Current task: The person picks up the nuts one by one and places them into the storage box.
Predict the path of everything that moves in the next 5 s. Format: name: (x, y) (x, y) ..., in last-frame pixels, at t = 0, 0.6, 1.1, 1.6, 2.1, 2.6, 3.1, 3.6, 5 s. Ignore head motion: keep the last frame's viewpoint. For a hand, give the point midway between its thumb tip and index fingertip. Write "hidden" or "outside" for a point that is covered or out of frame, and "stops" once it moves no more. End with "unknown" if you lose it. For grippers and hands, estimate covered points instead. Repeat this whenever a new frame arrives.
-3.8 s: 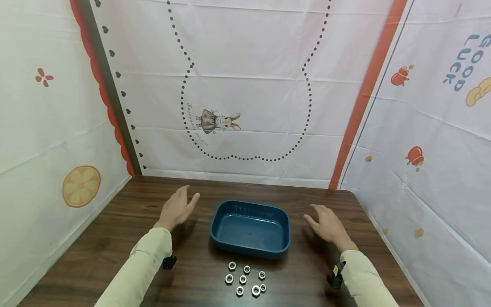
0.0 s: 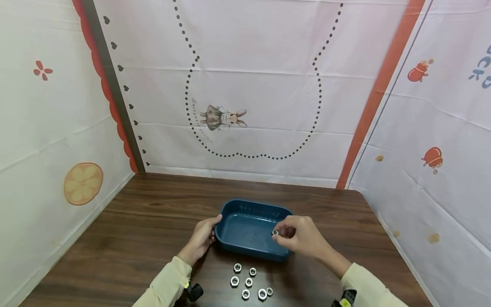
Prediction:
small silver hex nut: (275, 234) (252, 214) (242, 215) (239, 219) stops
right hand: (270, 237) (249, 216) (238, 216) (235, 220) (233, 222) (235, 218) (247, 215) (263, 269) (267, 294)

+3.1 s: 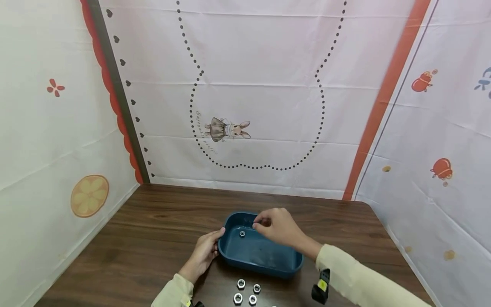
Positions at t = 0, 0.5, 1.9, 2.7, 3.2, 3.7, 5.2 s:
small silver hex nut: outside outside outside (291, 272) (281, 237) (263, 225) (251, 234)
right hand: (250, 227) (267, 284) outside (285, 276) (276, 240) (259, 228) (246, 236)

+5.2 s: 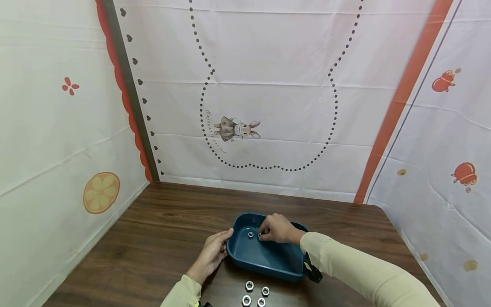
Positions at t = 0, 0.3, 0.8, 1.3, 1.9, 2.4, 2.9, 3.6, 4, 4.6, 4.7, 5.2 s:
large silver hex nut: outside outside outside outside outside outside outside (289, 302) (294, 269) (283, 239) (279, 236) (265, 231)

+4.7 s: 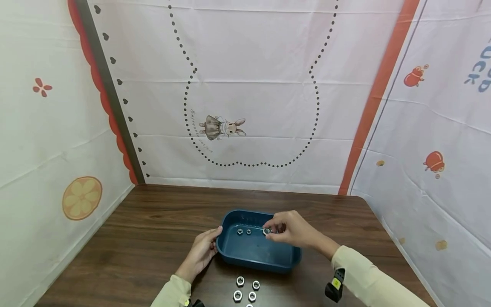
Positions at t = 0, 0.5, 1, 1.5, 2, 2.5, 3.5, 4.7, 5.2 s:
large silver hex nut: (267, 231) (253, 228) (246, 233) (241, 232) (239, 237) stops
right hand: (262, 235) (248, 230) (240, 235) (236, 234) (234, 239) (235, 242) (246, 227) (255, 298) (247, 306)

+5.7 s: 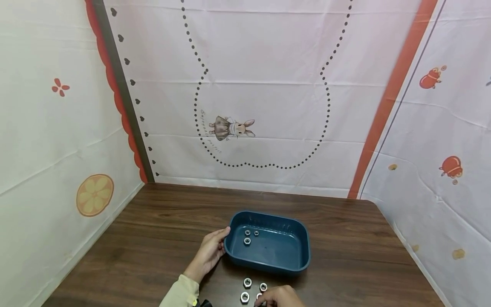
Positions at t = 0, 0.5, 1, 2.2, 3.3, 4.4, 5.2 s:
medium silver hex nut: hidden hidden (264, 304) (275, 238) (261, 235) (257, 241) (258, 242)
right hand: outside outside (261, 306) (270, 241) (258, 237) (253, 243) (256, 231)

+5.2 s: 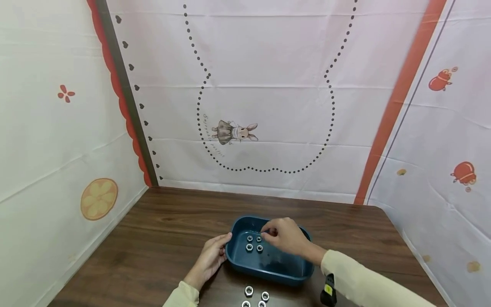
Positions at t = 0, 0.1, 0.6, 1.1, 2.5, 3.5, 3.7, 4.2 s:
medium silver hex nut: (265, 296) (265, 296) (265, 296) (265, 296) (272, 298) (276, 274) (276, 258) (266, 237)
right hand: (258, 237) (260, 238) (274, 274) (267, 300) (264, 303) (270, 277) (270, 262) (261, 239)

